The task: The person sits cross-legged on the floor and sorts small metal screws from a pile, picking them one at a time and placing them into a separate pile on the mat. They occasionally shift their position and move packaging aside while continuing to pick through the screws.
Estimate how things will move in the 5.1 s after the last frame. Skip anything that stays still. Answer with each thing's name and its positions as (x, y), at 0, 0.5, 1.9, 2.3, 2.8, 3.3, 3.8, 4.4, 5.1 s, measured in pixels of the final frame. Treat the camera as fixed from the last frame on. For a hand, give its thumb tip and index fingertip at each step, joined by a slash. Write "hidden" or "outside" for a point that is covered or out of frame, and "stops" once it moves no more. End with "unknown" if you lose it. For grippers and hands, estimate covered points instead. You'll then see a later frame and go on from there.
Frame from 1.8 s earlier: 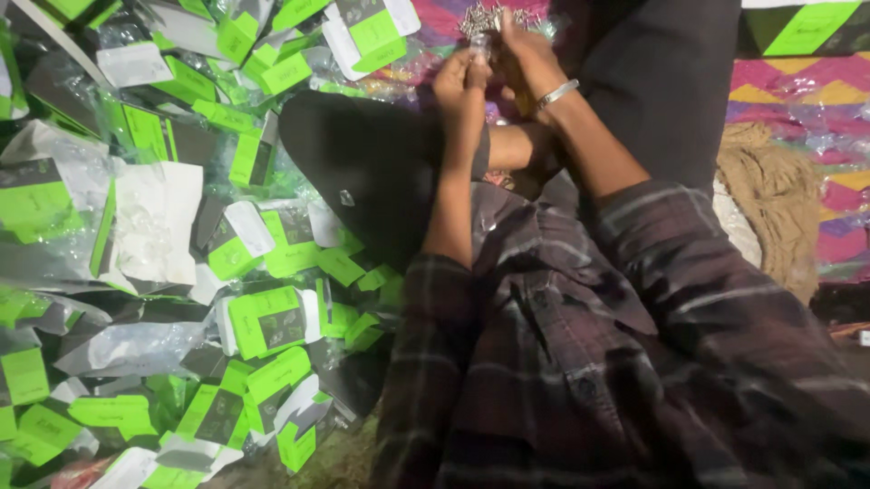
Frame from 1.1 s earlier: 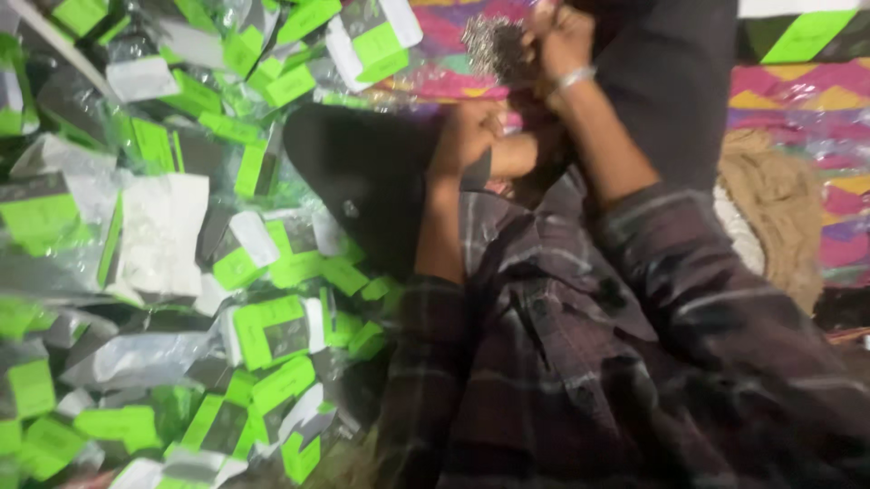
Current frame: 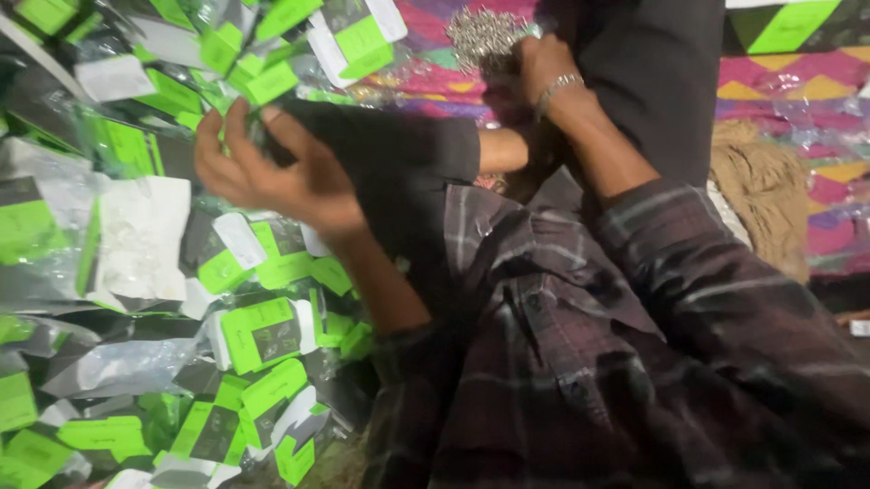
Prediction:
yellow-handled screwdriver: hidden hidden (541, 61) (512, 77) hidden hidden hidden (307, 272) (307, 272)
left hand: (268, 115)/(250, 109) (413, 74)/(411, 86) (228, 187)/(199, 179) (407, 96)/(392, 81) (370, 143)/(357, 122) (331, 270)/(317, 263) (342, 222)/(331, 222) (496, 197)/(495, 190) (536, 163)/(540, 150)
right hand: (478, 94)/(509, 60) (515, 82)/(524, 71) outside outside (514, 50)/(513, 41) outside (533, 1)/outside unknown

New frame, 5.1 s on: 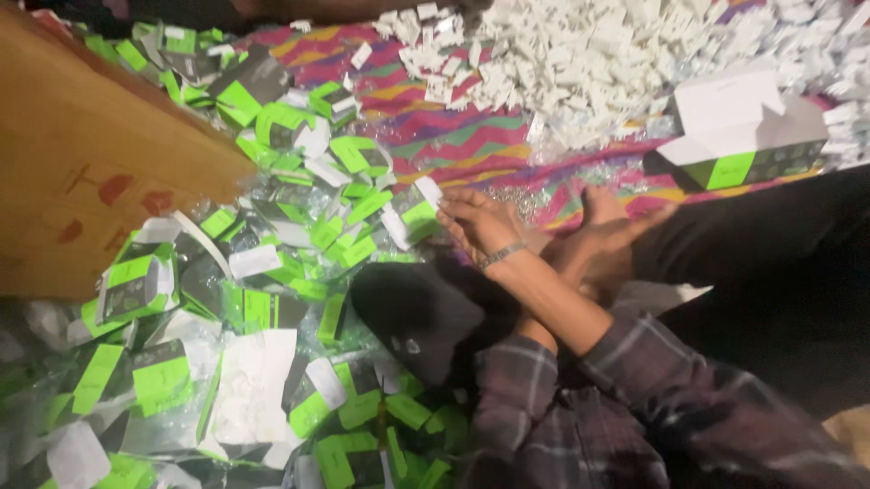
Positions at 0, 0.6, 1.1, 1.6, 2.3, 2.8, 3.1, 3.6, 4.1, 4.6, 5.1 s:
left hand: (572, 290)/(572, 279) (601, 255)/(603, 229) (608, 280)/(607, 268) (616, 306)/(588, 255) (594, 294)/(575, 252) (604, 305)/(595, 296) (608, 287)/(607, 277) (606, 296)/(612, 289) (607, 296)/(606, 294) (612, 287)/(599, 250) (605, 282)/(600, 249)
right hand: (449, 207)/(443, 197) (451, 179)/(460, 171) (560, 181)/(552, 167) (616, 202)/(613, 192) (587, 221)/(575, 201) (580, 237)/(557, 225) (578, 240)/(565, 227) (578, 233)/(560, 221) stops

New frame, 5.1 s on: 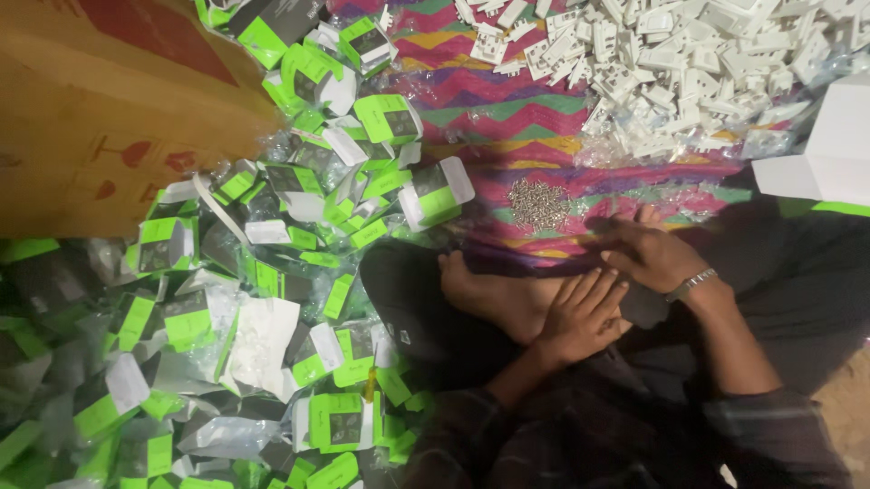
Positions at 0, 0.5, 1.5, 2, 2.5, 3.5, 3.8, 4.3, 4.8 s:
left hand: (618, 315)/(623, 282) (611, 322)/(618, 289) (630, 331)/(629, 286) (630, 322)/(631, 280) (614, 309)/(628, 276) (630, 316)/(622, 274) stops
right hand: (607, 258)/(589, 236) (586, 260)/(567, 238) (593, 219)/(586, 207) (607, 217)/(601, 212) (602, 208)/(601, 195) (578, 228)/(582, 223) (580, 226)/(584, 223) (578, 222)/(576, 216) unknown

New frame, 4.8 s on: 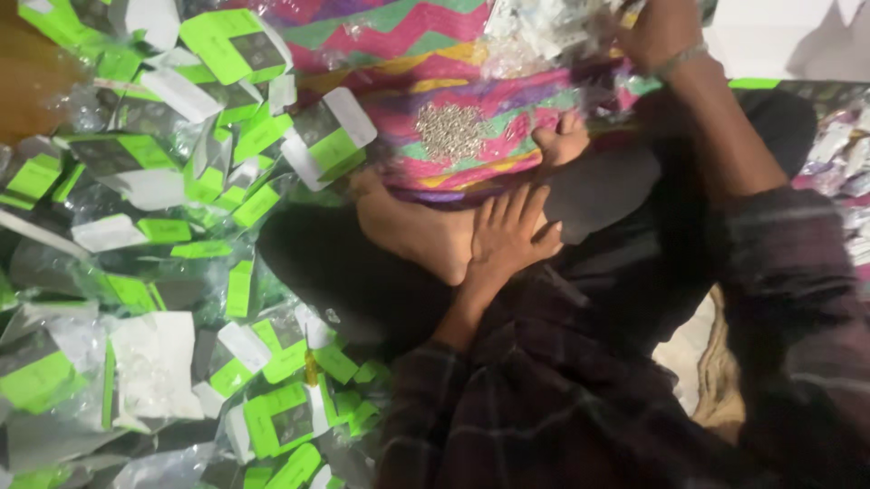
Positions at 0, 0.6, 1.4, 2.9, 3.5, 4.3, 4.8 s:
small clear screw packet: hidden hidden hidden (571, 120) (567, 127) (548, 123) (497, 123)
left hand: (558, 224)/(543, 185) (558, 222)/(544, 185) (558, 223)/(543, 185) (564, 111)/(568, 108) (553, 112)/(556, 110) (535, 107)/(543, 96) (499, 120)/(501, 112)

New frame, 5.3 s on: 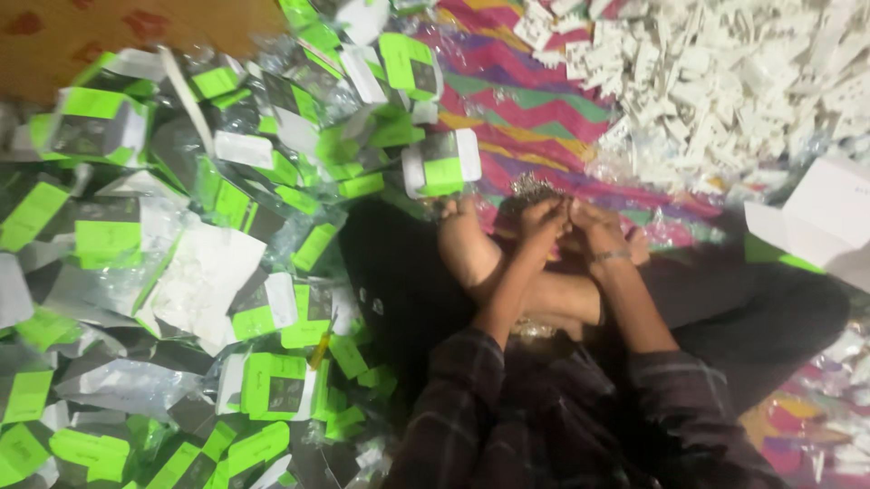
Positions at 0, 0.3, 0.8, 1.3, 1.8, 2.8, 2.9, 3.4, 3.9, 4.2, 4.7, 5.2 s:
small clear screw packet: hidden hidden hidden hidden (555, 227) (565, 208) (565, 201) (561, 202) (566, 199) (566, 197) hidden hidden
left hand: (572, 197)/(577, 199) (579, 201)/(581, 200) (590, 237)/(589, 239) (548, 201)/(543, 211) (557, 203)/(570, 218) (567, 202)/(571, 202) (569, 199)/(574, 194) (565, 190)/(570, 194) (569, 197)/(573, 195) (575, 196)/(576, 204) (581, 251)/(584, 250) (549, 205)/(551, 161)
right hand: (572, 201)/(561, 209) (586, 200)/(580, 199) (699, 161)/(699, 158) (619, 210)/(625, 189) (563, 215)/(564, 210) (570, 202)/(568, 196) (569, 201)/(568, 195) (567, 201)/(565, 201) (573, 193)/(570, 195) (568, 191)/(564, 193) (646, 157)/(633, 167) (670, 203)/(683, 200)

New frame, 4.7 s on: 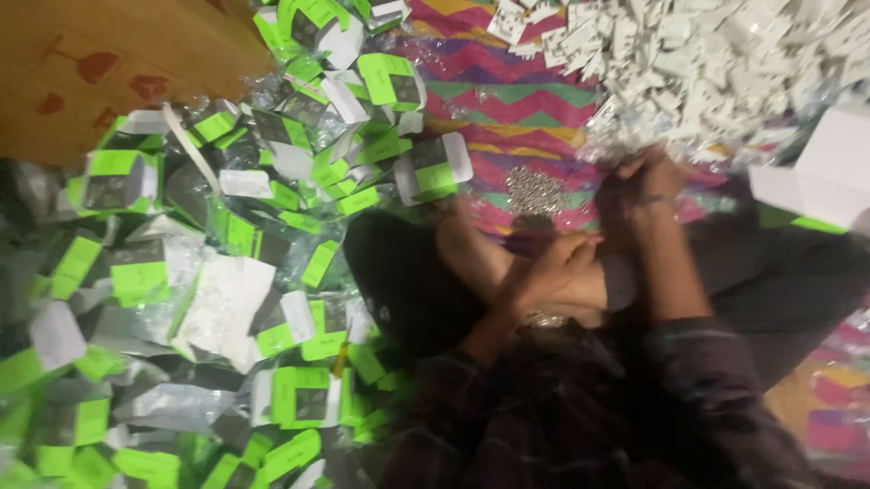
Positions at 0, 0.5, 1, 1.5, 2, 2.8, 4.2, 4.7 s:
small clear screw packet: hidden hidden (540, 227) (545, 217) (546, 209) (568, 186) (577, 186) hidden
left hand: (585, 237)/(589, 236) (549, 195)/(545, 151) (539, 191)/(552, 193) (522, 176)/(561, 181) (521, 182)/(543, 170) (572, 183)/(575, 179) (578, 196)/(581, 197) (600, 207)/(602, 207)
right hand: (640, 133)/(628, 146) (673, 178)/(688, 172) (547, 221)/(548, 206) (551, 214)/(555, 211) (548, 214)/(549, 201) (568, 180)/(565, 190) (574, 155)/(566, 177) (755, 95)/(745, 94)

